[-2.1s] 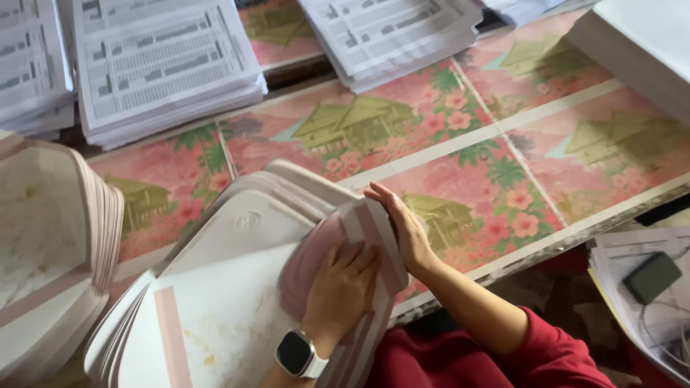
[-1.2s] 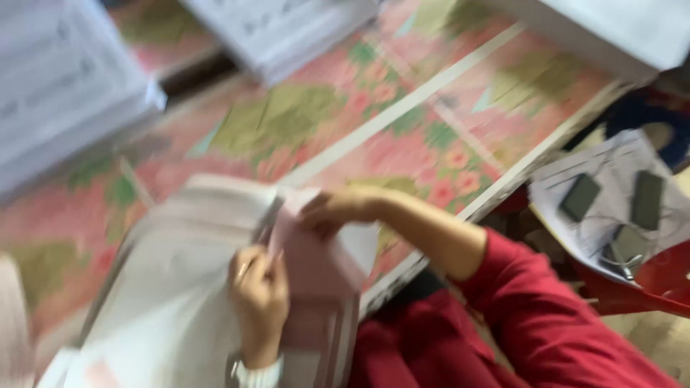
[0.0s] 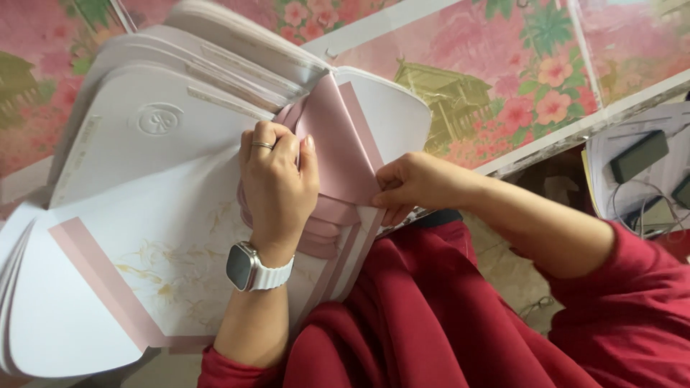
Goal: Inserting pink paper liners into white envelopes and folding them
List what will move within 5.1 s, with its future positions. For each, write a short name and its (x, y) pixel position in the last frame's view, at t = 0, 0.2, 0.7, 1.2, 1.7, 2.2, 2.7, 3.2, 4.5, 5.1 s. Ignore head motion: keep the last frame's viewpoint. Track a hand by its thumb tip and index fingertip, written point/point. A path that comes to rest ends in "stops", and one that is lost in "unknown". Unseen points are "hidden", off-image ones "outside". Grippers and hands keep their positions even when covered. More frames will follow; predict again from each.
stack of white and pink envelope blanks: (194, 210) (198, 224) (263, 205) outside outside stops
stack of white and pink envelope blanks: hidden hidden hidden (304, 207) (284, 185) (282, 183) (285, 184) (285, 185) (285, 181) (266, 181)
left hand: (305, 138)/(296, 160) (288, 165)/(286, 168) (443, 207)/(374, 108) (324, 257)/(334, 238) (309, 221)/(314, 213) (309, 224)/(313, 214) (310, 223)/(315, 215) (311, 224)/(316, 214) (309, 221)/(315, 215) (387, 183)/(390, 156)
right hand: (375, 204)/(377, 207) (379, 191)/(373, 183) (387, 194)/(390, 143) outside (445, 118)/(439, 101) (444, 120)/(438, 101) (445, 120)/(438, 102) (446, 121)/(438, 103) (408, 128)/(425, 82) (399, 118)/(404, 91)

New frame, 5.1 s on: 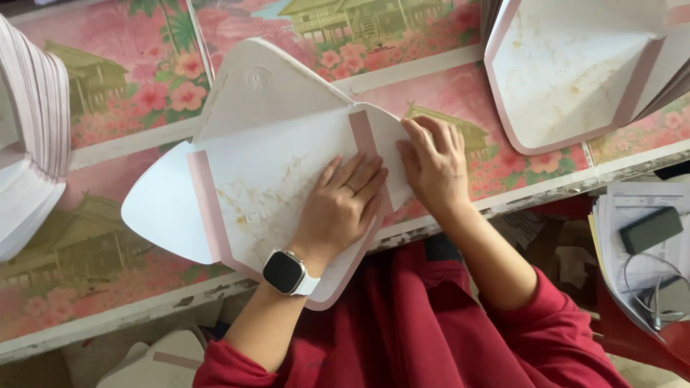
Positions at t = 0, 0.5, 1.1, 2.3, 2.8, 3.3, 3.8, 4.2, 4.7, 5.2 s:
stack of white and pink envelope blanks: (278, 178) (276, 178) (270, 179) (271, 173) (281, 178) (283, 183) (268, 186) (268, 188) (262, 194) (278, 190)
left hand: (383, 197)/(388, 173) (370, 190)/(374, 177) (334, 152)/(315, 177) (321, 151)/(309, 179) (323, 152)/(315, 171) (367, 184)/(373, 185) (371, 190)/(379, 168) (362, 179)/(371, 167) (319, 140)/(319, 156) (318, 148)/(309, 160)
right hand: (400, 143)/(405, 120) (377, 112)/(361, 90) (370, 109)/(359, 91) (368, 179)/(367, 184) (378, 203)/(377, 205) (386, 145)/(401, 108) (391, 130)/(399, 107) (402, 100)/(379, 84) (333, 135)/(333, 107) (358, 111)/(345, 115)

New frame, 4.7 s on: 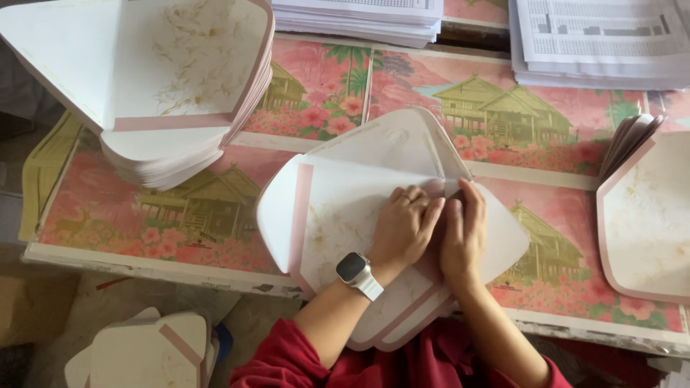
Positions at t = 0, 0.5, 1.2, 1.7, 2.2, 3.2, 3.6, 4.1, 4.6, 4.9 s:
stack of white and pink envelope blanks: (372, 226) (380, 229) (383, 230) (389, 230) (393, 221) (384, 211) (358, 216) (353, 211) (357, 216) (360, 214)
left hand: (447, 203)/(433, 216) (437, 209)/(425, 215) (434, 209)/(431, 209) (436, 210)/(433, 207) (436, 206)/(435, 204) (451, 247)/(453, 249) (456, 265)/(476, 247) (461, 267)/(478, 250) (461, 252)/(475, 247) (462, 257)/(458, 262)
right hand: (455, 204)/(463, 182) (477, 193)/(462, 191) (472, 217)/(459, 212) (469, 244)/(458, 241) (468, 267)/(452, 268) (499, 226)/(517, 209) (521, 218)/(519, 214) (511, 222)/(519, 210) (546, 204)/(510, 193) (496, 199)/(496, 177)

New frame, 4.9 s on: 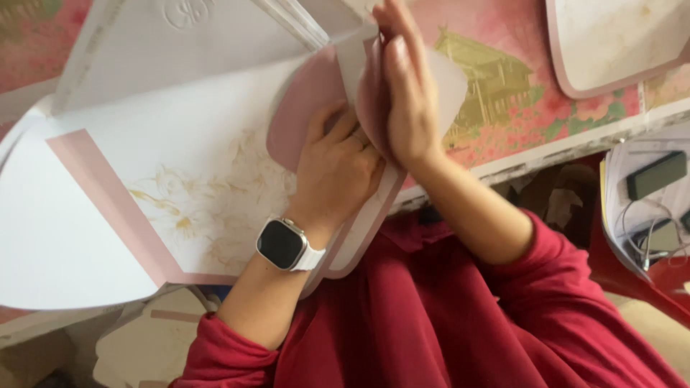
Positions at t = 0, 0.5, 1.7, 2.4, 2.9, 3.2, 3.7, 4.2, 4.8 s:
stack of white and pink envelope blanks: (221, 156) (226, 144) (224, 141) (226, 146) (219, 158) (217, 155) (216, 156) (233, 174) (257, 168)
left hand: (383, 148)/(381, 154) (352, 98)/(323, 106) (335, 98)/(324, 116) (375, 97)/(382, 84) (400, 156)/(412, 119) (387, 140)/(399, 121) (349, 118)/(357, 103) (330, 96)/(309, 133) (324, 105)/(321, 125)
right hand: (398, 47)/(390, 5) (358, 54)/(334, 28) (379, 118)/(382, 125) (439, 94)/(441, 70) (425, 76)/(438, 39) (477, 12)/(453, 13) (358, 84)/(361, 20) (390, 26)/(374, 36) (376, 56)/(367, 66)

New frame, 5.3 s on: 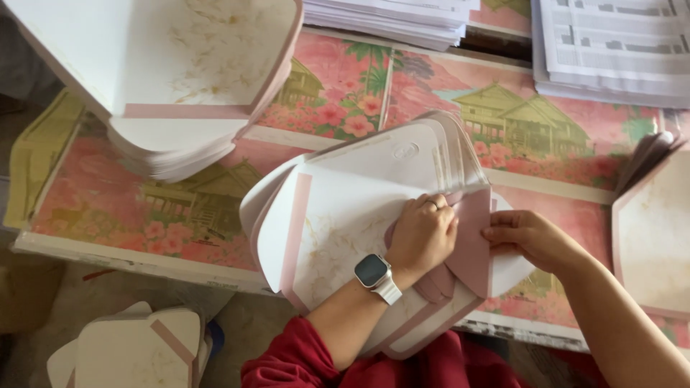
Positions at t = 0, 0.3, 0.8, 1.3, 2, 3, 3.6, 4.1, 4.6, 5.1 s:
stack of white and pink envelope blanks: (372, 235) (366, 235) (371, 212) (373, 214) (364, 218) (349, 221) (346, 218) (349, 213) (354, 215) (357, 210)
left hand: (452, 216)/(447, 222) (452, 221)/(444, 224) (459, 218)/(449, 222) (498, 262)/(493, 267) (485, 262)/(500, 255) (463, 219)/(449, 227) (458, 219)/(450, 223) (458, 220)/(449, 223) (459, 219)/(449, 226) (485, 272)/(489, 275)
right hand: (484, 234)/(477, 232) (477, 258)/(472, 255) (475, 296)/(478, 300) (514, 241)/(542, 218) (566, 214)/(533, 200) (490, 205)/(479, 204) (481, 247)/(476, 253) (477, 272)/(477, 279) (480, 269)/(478, 271) (513, 235)/(536, 218)

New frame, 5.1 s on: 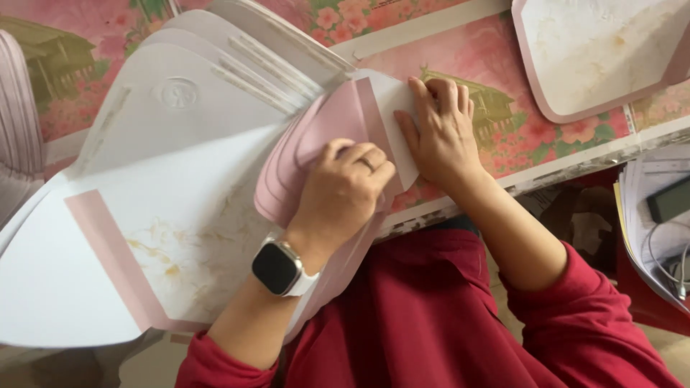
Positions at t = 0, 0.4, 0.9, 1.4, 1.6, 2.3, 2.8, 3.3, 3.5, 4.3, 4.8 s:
stack of white and pink envelope blanks: (199, 189) (194, 204) (201, 192) (197, 188) (200, 188) (195, 189) (197, 185) (214, 165) (198, 182) (202, 175) (203, 179)
left hand: (376, 176)/(384, 176) (377, 177)/(391, 146) (366, 176)/(366, 169) (329, 123)/(310, 154) (324, 123)/(308, 148) (322, 121)/(308, 139) (324, 125)/(309, 141) (380, 160)/(391, 164) (346, 160)/(358, 160) (354, 170)/(356, 159) (315, 126)/(298, 159)
right hand: (398, 114)/(415, 80) (412, 96)/(413, 81) (358, 93)/(359, 49) (404, 35)/(376, 41) (352, 96)/(348, 94) (370, 153)/(369, 154) (378, 183)/(379, 185) (405, 124)/(427, 72) (411, 108)/(418, 85) (342, 104)/(344, 59) (364, 57)/(351, 74)

